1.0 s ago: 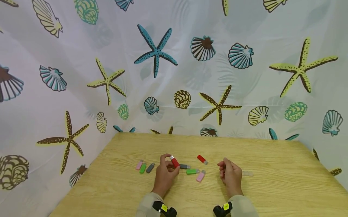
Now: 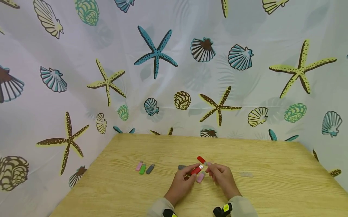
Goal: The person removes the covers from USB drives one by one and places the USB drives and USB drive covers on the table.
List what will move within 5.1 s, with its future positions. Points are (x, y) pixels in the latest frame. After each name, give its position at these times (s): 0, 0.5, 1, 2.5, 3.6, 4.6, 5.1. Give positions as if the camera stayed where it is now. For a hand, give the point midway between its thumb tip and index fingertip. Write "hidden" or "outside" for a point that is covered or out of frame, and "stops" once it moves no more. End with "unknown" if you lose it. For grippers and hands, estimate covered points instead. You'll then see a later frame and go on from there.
red USB drive: (197, 170) (201, 174) (201, 174) (194, 169) (166, 163) (155, 165) (155, 167)
clear USB drive cover: (201, 166) (205, 170) (205, 172) (214, 165) (250, 164) (259, 170) (255, 173)
left hand: (198, 166) (202, 168) (202, 169) (194, 165) (168, 161) (159, 162) (159, 162)
right hand: (207, 164) (204, 169) (204, 170) (211, 164) (246, 160) (256, 166) (254, 168)

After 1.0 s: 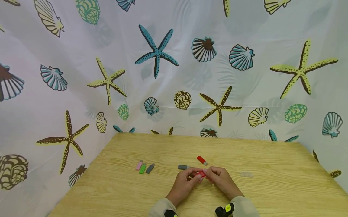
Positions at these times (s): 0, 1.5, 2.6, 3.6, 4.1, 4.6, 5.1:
red USB drive: (201, 174) (194, 169) (166, 163) (155, 165) stops
clear USB drive cover: (206, 172) (215, 165) (250, 164) (259, 170) (256, 173) stops
left hand: (202, 169) (194, 165) (168, 160) (159, 161) stops
right hand: (205, 170) (211, 164) (246, 161) (256, 166) (254, 168) stops

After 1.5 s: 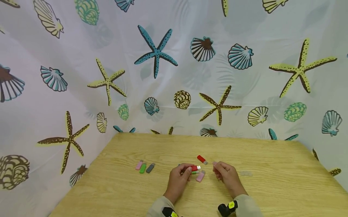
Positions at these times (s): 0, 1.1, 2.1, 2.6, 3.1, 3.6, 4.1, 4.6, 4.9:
red USB drive: (194, 168) (166, 162) (155, 164) (155, 166) (156, 167) stops
clear USB drive cover: (214, 164) (250, 163) (259, 169) (255, 172) (255, 173) stops
left hand: (194, 164) (168, 160) (159, 161) (159, 161) (160, 162) (160, 163) (161, 156) (175, 158) (185, 160)
right hand: (211, 163) (246, 160) (256, 165) (254, 167) (253, 168) (254, 167) (256, 159) (237, 157) (219, 160)

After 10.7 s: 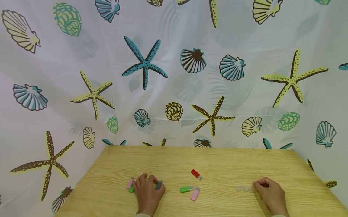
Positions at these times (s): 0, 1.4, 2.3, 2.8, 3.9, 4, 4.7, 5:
green USB drive: (185, 189) (185, 189) (186, 189) (185, 186) (200, 190) stops
clear USB drive cover: (192, 188) (192, 188) (192, 188) (190, 183) (206, 189) stops
left hand: (161, 181) (171, 176) (188, 185) (188, 183) (201, 186) (200, 188) (197, 190) (196, 189)
right hand: (252, 180) (254, 177) (219, 171) (210, 178) (207, 187) stops

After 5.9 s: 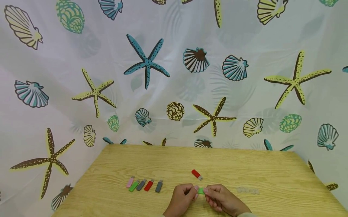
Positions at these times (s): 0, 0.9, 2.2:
green USB drive: (201, 191) (187, 181) (184, 178)
clear USB drive cover: (206, 190) (206, 188) (238, 174)
left hand: (197, 188) (184, 180) (185, 175)
right hand: (207, 190) (207, 188) (240, 171)

